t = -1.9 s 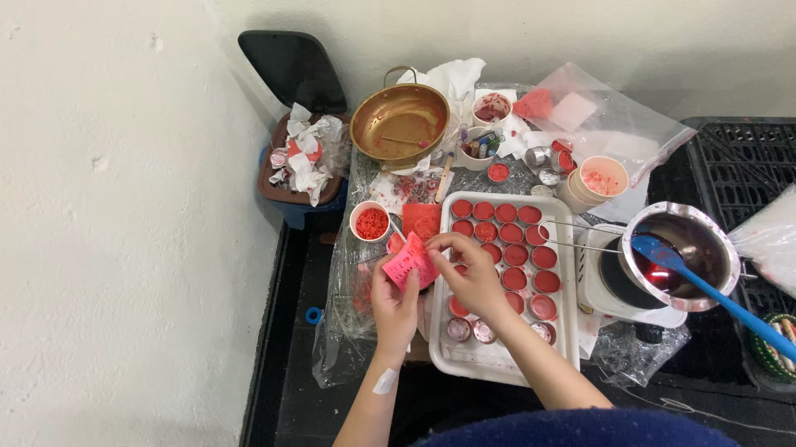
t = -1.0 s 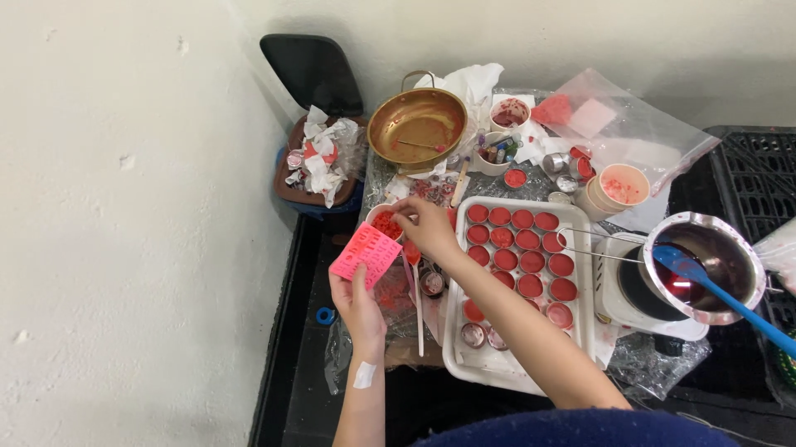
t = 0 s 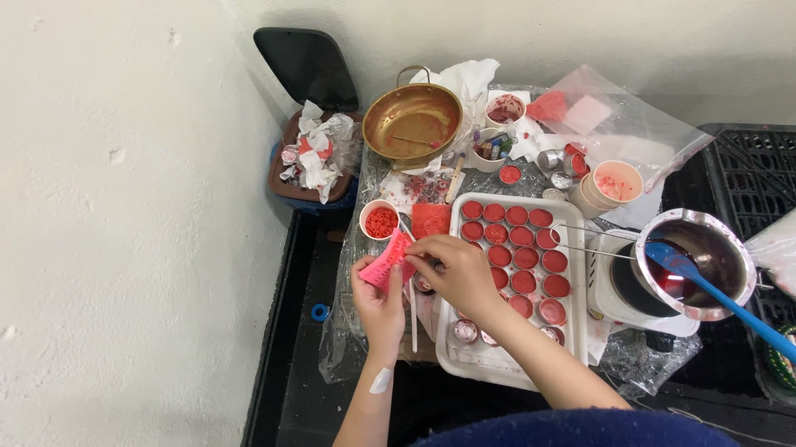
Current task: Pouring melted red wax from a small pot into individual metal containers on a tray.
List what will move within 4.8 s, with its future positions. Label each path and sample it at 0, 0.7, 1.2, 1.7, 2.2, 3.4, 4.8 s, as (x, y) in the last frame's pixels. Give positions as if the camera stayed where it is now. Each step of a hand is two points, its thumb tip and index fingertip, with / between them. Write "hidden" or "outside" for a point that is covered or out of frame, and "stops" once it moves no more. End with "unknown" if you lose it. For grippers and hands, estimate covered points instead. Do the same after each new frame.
pink silicone alphabet mold: (388, 261) (381, 254) (370, 255) (373, 262) (373, 258) (379, 264) (376, 269)
left hand: (396, 268)/(380, 260) (379, 261)/(366, 252) (378, 258)/(368, 258) (384, 261)/(371, 263) (373, 259)/(360, 256) (385, 265)/(375, 268) (379, 262)/(360, 249)
right hand: (410, 261)/(410, 250) (401, 221)/(398, 209) (393, 255)/(388, 240) (397, 252)/(392, 243) (400, 217)/(401, 209) (393, 259)/(392, 245) (391, 257)/(386, 242)

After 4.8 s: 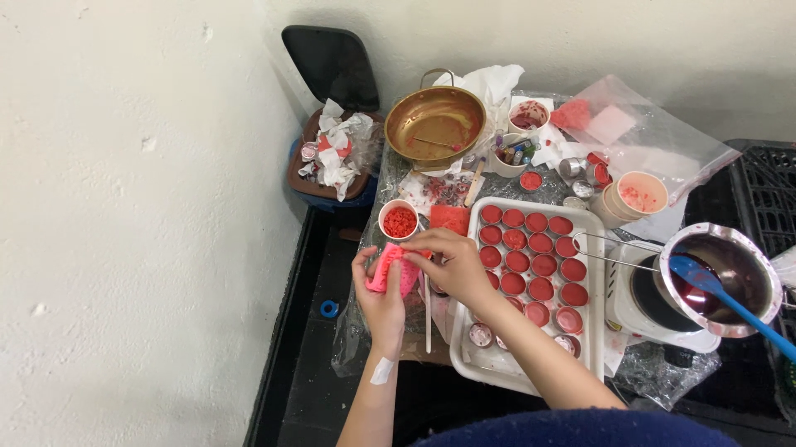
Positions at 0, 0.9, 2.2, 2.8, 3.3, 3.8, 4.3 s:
pink silicone alphabet mold: (392, 269) (389, 261) (467, 289) (470, 292) (475, 294) (471, 287) (475, 283)
left hand: (395, 263)/(376, 249) (372, 260)/(371, 248) (465, 282)/(457, 265) (470, 283)/(465, 268) (463, 279)/(466, 269) (440, 266)/(447, 259) (403, 225)/(398, 217)
right hand: (408, 258)/(404, 243) (415, 223)/(414, 216) (482, 270)/(472, 265) (480, 281)/(470, 273) (478, 286)/(472, 276) (489, 278)/(481, 271) (499, 276)/(495, 261)

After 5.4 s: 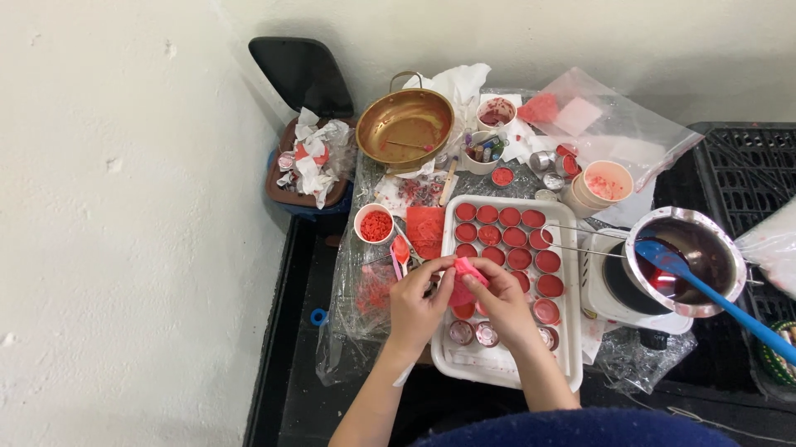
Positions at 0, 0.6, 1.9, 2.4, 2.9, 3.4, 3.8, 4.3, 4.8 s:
pink silicone alphabet mold: (464, 281) (459, 281) (462, 277) (470, 285) (472, 283) (473, 284) (473, 286) (469, 294) (482, 287)
left hand: (453, 270)/(451, 260) (435, 265)/(439, 259) (455, 279)/(453, 262) (464, 281)/(462, 261) (464, 276)/(458, 267) (461, 277)/(455, 268) (460, 277)/(456, 269) (439, 272)/(438, 269) (458, 277)/(459, 271)
right hand: (466, 278)/(459, 264) (470, 277)/(461, 266) (482, 269)/(468, 258) (473, 278)/(466, 268) (474, 279)/(466, 266) (472, 281)/(468, 267) (474, 283)/(467, 270) (481, 284)/(467, 276) (469, 285)/(468, 274)

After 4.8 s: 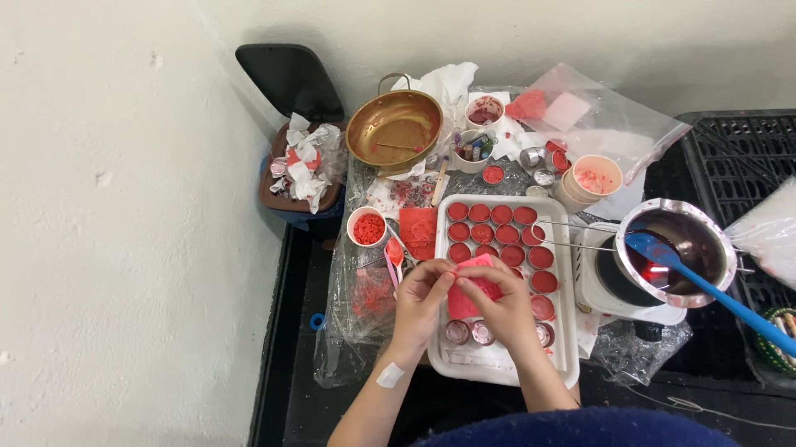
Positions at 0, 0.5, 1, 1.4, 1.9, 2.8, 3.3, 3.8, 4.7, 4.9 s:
pink silicone alphabet mold: (473, 287) (490, 290) (492, 292) (500, 291) (750, 274) (512, 252) (474, 268) (477, 272) (482, 276) (482, 280)
left hand: (449, 277)/(450, 272) (467, 283)/(464, 276) (472, 287)/(471, 281) (461, 282)/(458, 278) (452, 272)/(445, 261) (367, 226)/(364, 215) (464, 278)/(458, 257) (462, 276)/(461, 262) (410, 254)/(413, 242) (468, 283)/(467, 262)
right hand: (460, 285)/(459, 274) (475, 288)/(475, 279) (477, 290)/(480, 288) (495, 290)/(496, 288) (745, 256)/(743, 251) (523, 250)/(540, 215) (481, 271)/(471, 262) (477, 278)/(469, 270) (487, 270)/(496, 263) (482, 275)/(495, 263)

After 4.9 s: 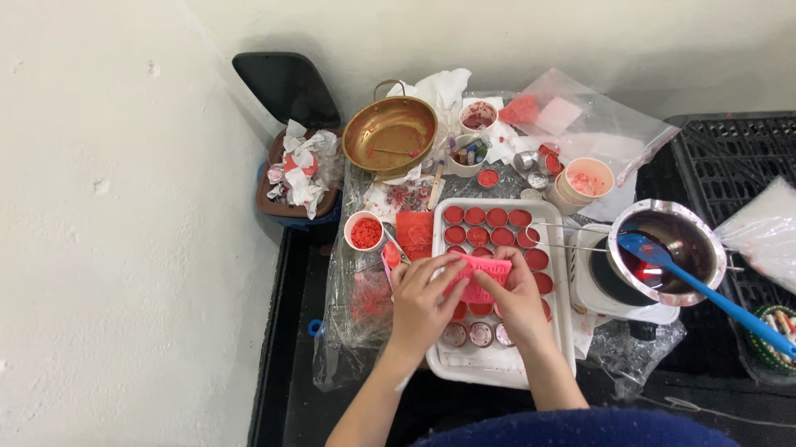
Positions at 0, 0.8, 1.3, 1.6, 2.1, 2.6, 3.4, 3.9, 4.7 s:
pink silicone alphabet mold: (478, 278) (474, 283) (485, 270) (510, 266) (612, 239) (635, 236) (643, 240) stops
left hand: (464, 282)/(462, 261) (451, 264)/(452, 261) (375, 220)/(374, 215) (487, 252)/(495, 242) (603, 250)/(606, 215) (620, 241)/(624, 225) (638, 246)/(649, 228) (627, 246)/(636, 227) (632, 235)/(639, 225)
right hand: (478, 274)/(491, 262) (474, 283)/(487, 268) (497, 278)/(501, 252) (522, 276)/(525, 252) (613, 260)/(634, 247) (712, 250)/(716, 229) (663, 250)/(669, 237) (683, 246)/(685, 235) (694, 250)/(698, 245)

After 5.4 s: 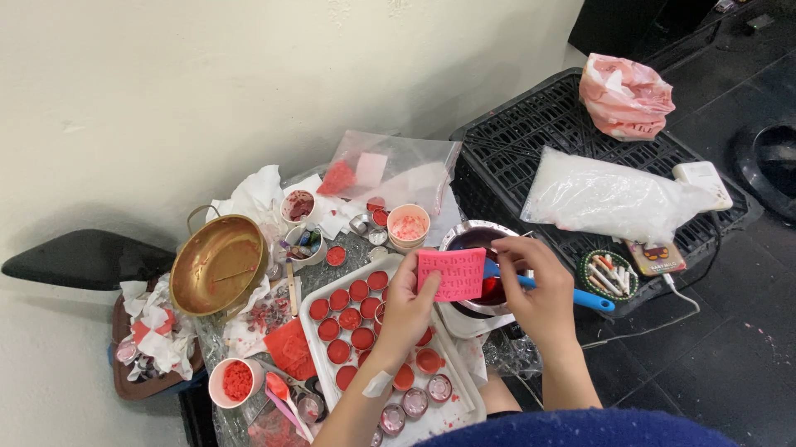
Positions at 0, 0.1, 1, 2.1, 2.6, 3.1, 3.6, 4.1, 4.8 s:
pink silicone alphabet mold: (450, 273) (453, 273) (454, 273) (428, 277) (326, 309) (310, 344) (237, 446) (278, 424) outside
left hand: (438, 271)/(441, 256) (441, 273)/(443, 258) (446, 274)/(449, 259) (428, 288)/(430, 272) (338, 331)/(340, 319) (310, 351)/(298, 339) outside/(219, 435) (268, 419)/(260, 404) (438, 340)/(422, 294)
right hand: (501, 259)/(495, 244) (492, 264)/(491, 243) (495, 265)/(493, 249) (510, 261)/(499, 253) (494, 263)/(501, 259) (509, 249)/(499, 238) (491, 264)/(474, 244) (366, 391)/(359, 380) (570, 298)/(579, 272)

